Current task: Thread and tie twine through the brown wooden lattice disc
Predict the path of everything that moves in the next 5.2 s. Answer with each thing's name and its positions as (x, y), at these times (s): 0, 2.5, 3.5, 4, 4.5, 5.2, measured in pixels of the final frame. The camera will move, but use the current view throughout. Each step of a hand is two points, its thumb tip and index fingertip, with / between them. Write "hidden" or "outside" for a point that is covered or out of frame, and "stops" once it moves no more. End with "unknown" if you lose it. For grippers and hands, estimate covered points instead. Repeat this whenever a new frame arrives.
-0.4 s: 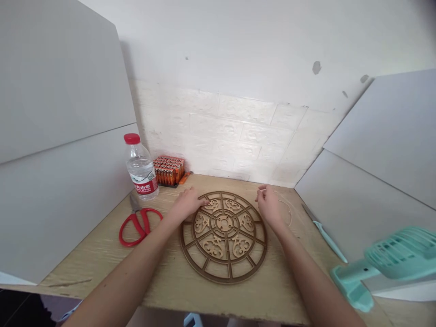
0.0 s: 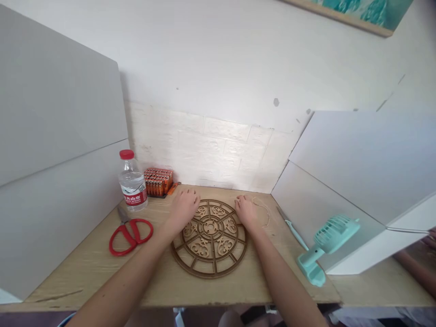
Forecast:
brown wooden lattice disc: (210, 233) (210, 234) (212, 235) (213, 237) (215, 234) (217, 228)
thin beige twine: (264, 212) (264, 212) (250, 206) (252, 209) (251, 209) (243, 206)
left hand: (199, 196)/(198, 198) (206, 289)/(214, 280) (206, 206)/(201, 199) (199, 208)/(193, 208) unknown
right hand: (234, 199)/(236, 199) (230, 206)/(236, 211) (221, 213)/(218, 213) (217, 211)/(216, 211) (220, 207)/(218, 209) (228, 199)/(223, 206)

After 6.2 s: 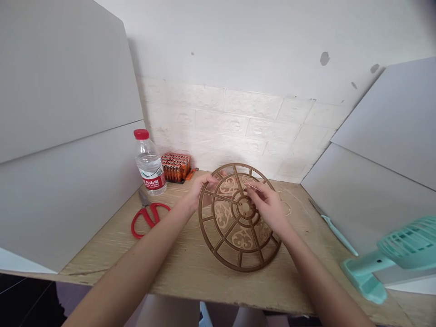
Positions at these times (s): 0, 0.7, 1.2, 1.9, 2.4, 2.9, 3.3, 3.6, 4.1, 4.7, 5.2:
brown wooden lattice disc: (243, 213) (243, 214) (243, 213) (244, 215) (244, 216) (249, 216) (250, 218) stops
thin beige twine: (282, 200) (281, 201) (262, 204) (268, 213) (265, 219) (263, 208) (262, 207) (259, 198) (259, 197) (258, 194) (252, 196)
left hand: (216, 182)/(228, 174) (217, 183)/(230, 174) (217, 182)/(230, 174) (220, 181)/(232, 176) (220, 181)/(232, 177) (225, 184)/(236, 178) (225, 186)/(237, 179) (227, 187)/(238, 180) (227, 189)/(239, 181) (226, 188)/(240, 179) (223, 186)/(238, 180)
right hand: (250, 189)/(244, 184) (253, 194)/(242, 192) (255, 190)/(247, 188) (255, 192)/(251, 185) (250, 193)/(252, 191) (251, 191)/(252, 189) (253, 192)/(254, 188) (253, 193)/(256, 190) (254, 193)/(258, 191) (255, 191)/(259, 190) (254, 192)/(256, 192)

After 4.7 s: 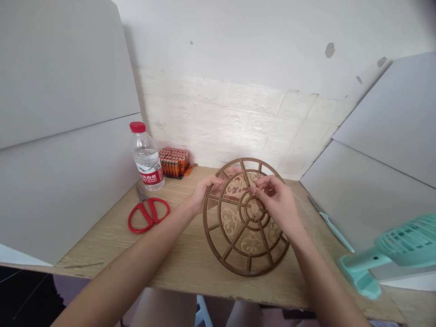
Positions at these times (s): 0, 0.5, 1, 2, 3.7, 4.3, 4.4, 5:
brown wooden lattice disc: (251, 213) (249, 214) (248, 213) (248, 213) (249, 215) (247, 215) (247, 215) (243, 221)
thin beige twine: (256, 191) (250, 192) (253, 192) (259, 203) (259, 206) (266, 220) (269, 225) (267, 231)
left hand: (224, 184)/(238, 175) (220, 181)/(236, 176) (219, 182)/(234, 176) (219, 181)/(227, 182) (222, 182)/(237, 180) unknown
right hand: (253, 187)/(257, 186) (252, 188)/(254, 188) (252, 187)/(253, 191) (257, 187)/(254, 192) (255, 189)/(258, 188) (251, 190)/(274, 163) (251, 190)/(271, 165) (244, 193)/(263, 169)

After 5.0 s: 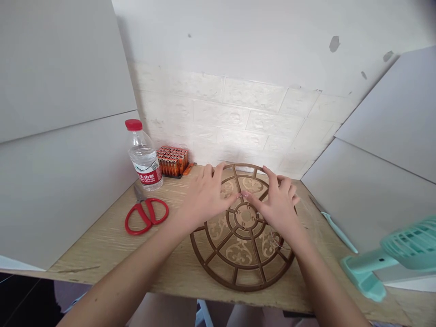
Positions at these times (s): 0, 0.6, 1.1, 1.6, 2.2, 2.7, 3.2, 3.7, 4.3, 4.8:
brown wooden lattice disc: (245, 222) (245, 220) (245, 219) (245, 218) (246, 218) (245, 219) (245, 218) (245, 218) (245, 213) (242, 210)
left hand: (239, 193)/(227, 166) (238, 192)/(224, 165) (239, 191)/(223, 163) (241, 191)/(223, 163) (244, 191)/(223, 162) (242, 192)/(223, 163) (242, 191)/(223, 163) (242, 189)/(221, 162) (240, 186)/(220, 161) (238, 184)/(216, 160)
right hand: (246, 193)/(265, 168) (255, 188)/(263, 168) (252, 193)/(262, 169) (251, 193)/(261, 170) (252, 193)/(262, 170) (250, 193)/(261, 171) (254, 193)/(262, 170) (254, 193)/(263, 171) (257, 197)/(263, 173) (256, 201)/(263, 203)

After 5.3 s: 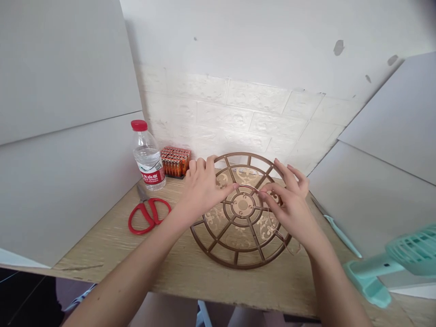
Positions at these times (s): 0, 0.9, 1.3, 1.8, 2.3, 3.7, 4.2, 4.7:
thin beige twine: (272, 218) (255, 189) (254, 189) (255, 188) (256, 189) (262, 192) stops
right hand: (263, 193)/(262, 197) (261, 191)/(258, 191) (260, 191)/(257, 190) (262, 189)/(258, 190) (261, 188)/(257, 189) (265, 190)/(263, 195) (264, 190)/(264, 193) (263, 189)/(264, 190)

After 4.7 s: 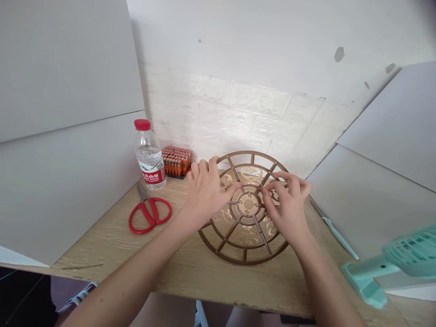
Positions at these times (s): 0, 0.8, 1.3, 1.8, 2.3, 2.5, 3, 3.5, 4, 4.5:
right hand: (264, 191)/(265, 192) (265, 190)/(268, 194) (267, 189)/(266, 195) (267, 189)/(266, 195) (267, 189)/(267, 194) (270, 188)/(269, 194) (263, 186)/(288, 169) (263, 187)/(289, 170) (263, 186)/(282, 169) (276, 188)/(265, 186)

